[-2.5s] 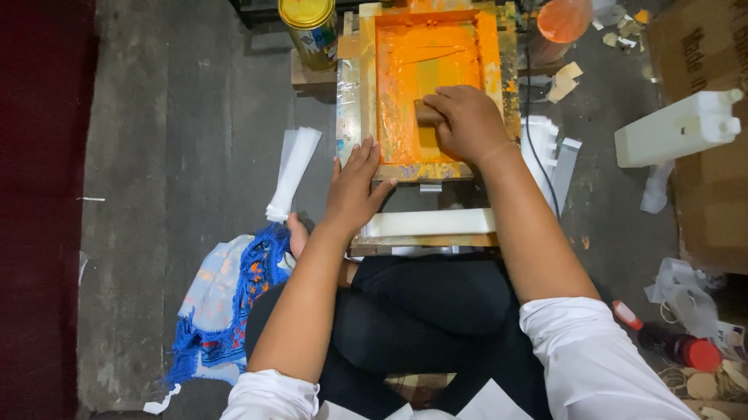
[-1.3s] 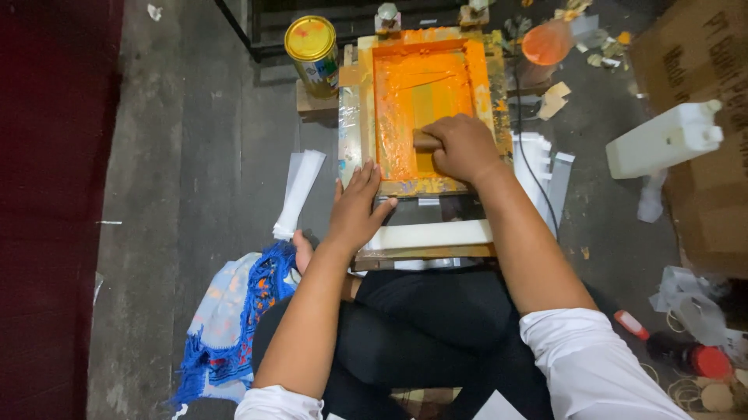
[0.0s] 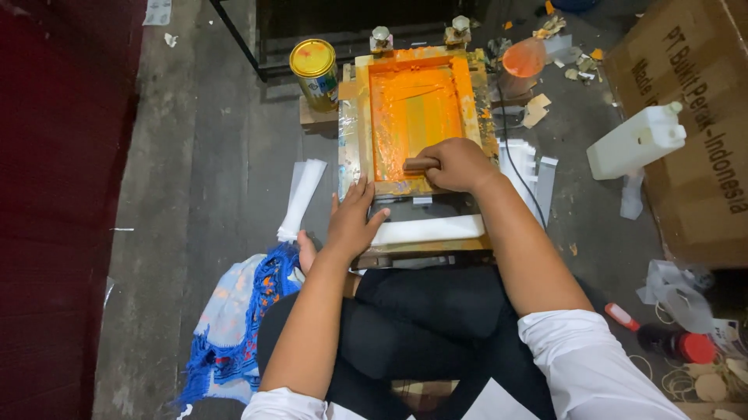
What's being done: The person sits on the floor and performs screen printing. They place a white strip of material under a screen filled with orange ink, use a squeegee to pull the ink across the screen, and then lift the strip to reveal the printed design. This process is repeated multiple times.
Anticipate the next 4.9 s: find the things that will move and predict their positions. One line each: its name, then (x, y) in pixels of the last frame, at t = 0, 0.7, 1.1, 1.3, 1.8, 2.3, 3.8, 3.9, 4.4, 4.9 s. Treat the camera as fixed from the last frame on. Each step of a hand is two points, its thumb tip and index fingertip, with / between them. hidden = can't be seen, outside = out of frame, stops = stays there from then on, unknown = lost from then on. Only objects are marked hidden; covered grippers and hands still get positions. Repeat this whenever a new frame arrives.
wooden squeegee: (422, 165) (415, 155) (421, 152) (415, 129) (417, 165) (478, 163) (501, 109) (503, 107) (503, 120) (471, 162)
wooden screen frame with orange ink: (418, 124) (418, 124) (418, 124) (418, 124) (418, 124) (418, 124) (423, 97) (422, 96) (425, 102) (419, 122)
translucent white strip: hidden hidden hidden hidden hidden hidden (426, 182) (426, 179) (422, 188) (420, 204)
left hand: (389, 211)/(372, 183) (388, 205)/(372, 177) (388, 208)/(372, 181) (389, 201)/(372, 173) (389, 202)/(372, 173) (387, 205)/(367, 183) (438, 238)/(425, 217) (439, 235)/(427, 210) (403, 212)/(399, 204) (363, 197)/(357, 190)
right hand: (436, 170)/(436, 176) (432, 171)/(418, 159) (440, 163)/(427, 155) (436, 148)/(422, 135) (434, 175)/(420, 165) (487, 173)/(470, 148) (464, 145)/(475, 119) (464, 147)/(474, 120) (462, 160)/(479, 126) (459, 194)/(453, 156)

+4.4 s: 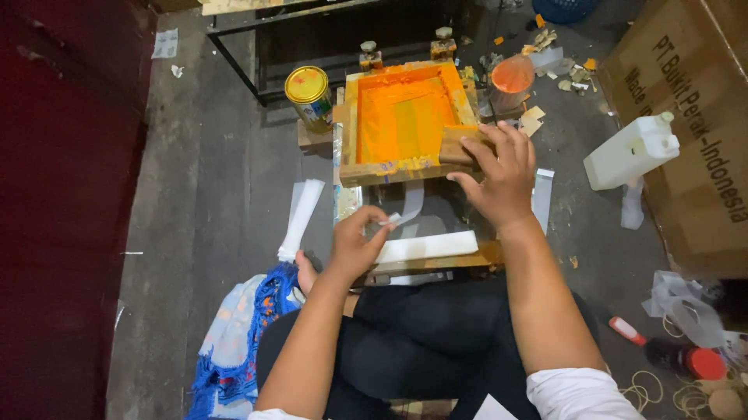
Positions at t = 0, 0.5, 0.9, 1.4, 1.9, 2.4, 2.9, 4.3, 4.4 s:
wooden squeegee: (462, 144) (446, 181) (451, 177) stops
wooden screen frame with orange ink: (407, 120) (406, 138) stops
translucent white strip: (410, 204) (406, 220) (413, 198) (446, 204) (421, 202) (387, 194) (380, 184) (368, 204) (371, 202)
left hand: (392, 228)/(387, 220) (349, 215)/(343, 209) (352, 200)/(347, 195) (395, 217)/(390, 211) (367, 208)/(364, 202) (337, 201)/(334, 192) (333, 199)/(330, 190) (370, 203)/(370, 187) (368, 202)/(368, 186)
right hand: (449, 174)/(463, 141) (451, 207)/(443, 170) (402, 225)/(400, 174) (390, 212)/(384, 194) (398, 202)/(392, 186) (408, 193)/(400, 181) (437, 170)/(425, 161) (426, 192)/(423, 180) (429, 187)/(426, 176)

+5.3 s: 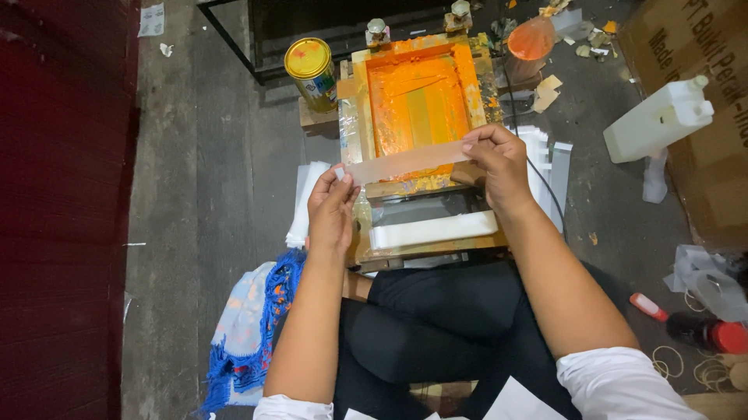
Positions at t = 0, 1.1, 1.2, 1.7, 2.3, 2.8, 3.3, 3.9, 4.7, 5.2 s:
translucent white strip: (404, 162) (415, 158) (416, 157) (439, 171) (445, 176) (406, 174) (391, 168) (390, 165) (392, 175) (400, 184)
left hand: (349, 176)/(342, 165) (353, 180)/(343, 164) (354, 179)/(343, 164) (378, 188)/(367, 170) (389, 191)/(377, 175) (351, 186)/(341, 170) (337, 185)/(321, 183) (345, 179)/(328, 165) (360, 186)/(353, 174) (359, 206)/(351, 186)
right hand: (464, 146)/(467, 137) (483, 141)/(477, 127) (474, 141)/(475, 114) (427, 171)/(417, 154) (417, 179)/(409, 165) (426, 171)/(419, 156) (441, 156)/(435, 144) (452, 149)/(447, 141) (449, 162)/(444, 149) (461, 166)/(455, 155)

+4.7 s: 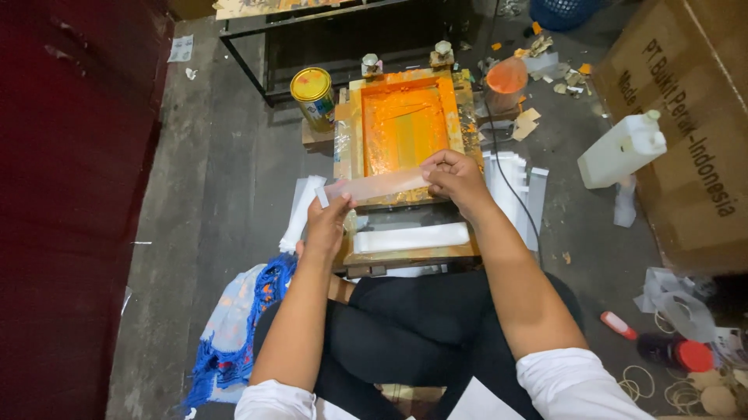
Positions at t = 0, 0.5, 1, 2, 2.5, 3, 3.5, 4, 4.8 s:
translucent white strip: (376, 186) (384, 195) (359, 207) (278, 194) (285, 208) (295, 207) (302, 207) (304, 203) (290, 205)
bundle of white strips: (299, 212) (299, 212) (299, 212) (299, 212) (292, 210) (303, 209) (313, 211) (316, 209) (303, 207)
left hand: (349, 194)/(344, 185) (346, 212)/(340, 194) (318, 238)/(318, 230) (275, 234)/(276, 223) (288, 244)/(291, 237) (298, 238)/(278, 232) (296, 243)/(287, 234) (297, 244)/(288, 233) (290, 227)/(263, 206)
right hand: (426, 176)/(422, 165) (438, 181)/(434, 171) (407, 192)/(406, 186) (302, 174)/(281, 167) (292, 188)/(289, 181) (320, 193)/(305, 177) (329, 196)/(306, 187) (326, 193)/(313, 174) (325, 182)/(296, 156)

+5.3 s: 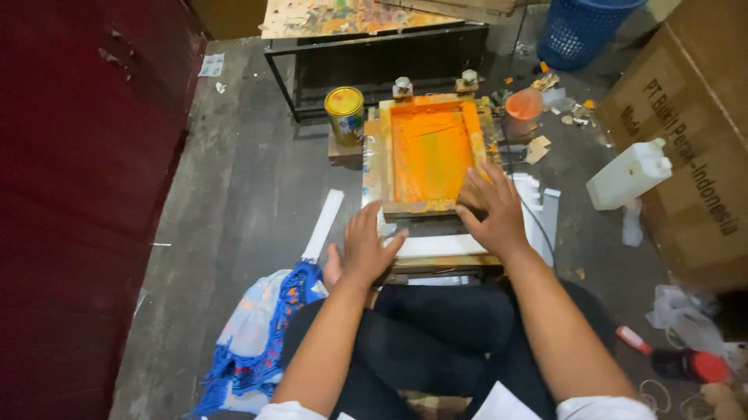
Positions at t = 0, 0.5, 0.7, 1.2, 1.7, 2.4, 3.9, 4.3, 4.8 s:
translucent white strip: hidden hidden hidden (427, 247) (431, 235) (428, 211) (461, 212) (473, 218) (464, 215)
left hand: (407, 235)/(382, 202) (427, 264)/(418, 236) (420, 260)/(418, 238) (425, 257)/(421, 238) (425, 251)/(420, 222) (399, 214)/(401, 216) (404, 217)/(409, 218) (418, 223)/(422, 224) (406, 219)/(412, 221)
right hand: (457, 208)/(466, 171) (450, 242)/(443, 226) (449, 249)/(438, 229) (449, 259)/(442, 239) (450, 247)/(446, 227) (447, 222)/(445, 197) (440, 215)/(438, 222) (431, 213)/(428, 215) (438, 213)/(433, 204)

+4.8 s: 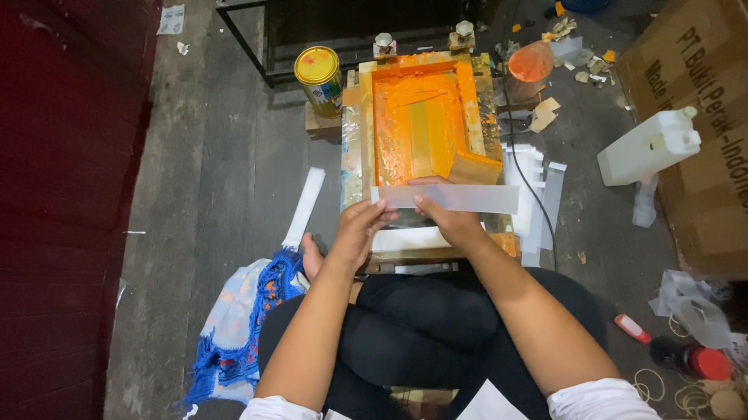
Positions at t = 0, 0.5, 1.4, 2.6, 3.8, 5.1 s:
translucent white strip: (445, 197) (416, 192) (388, 185) (387, 184) (373, 212) (417, 182)
left hand: (381, 203)/(388, 204) (360, 195)/(364, 195) (335, 189)/(338, 189) (346, 184)/(351, 181) (406, 215)/(408, 196) (374, 197)/(370, 179)
right hand: (414, 198)/(410, 186) (420, 189)/(419, 196) (432, 183)/(429, 173) (442, 179)/(437, 168) (416, 216)/(420, 211) (472, 166)/(479, 168)

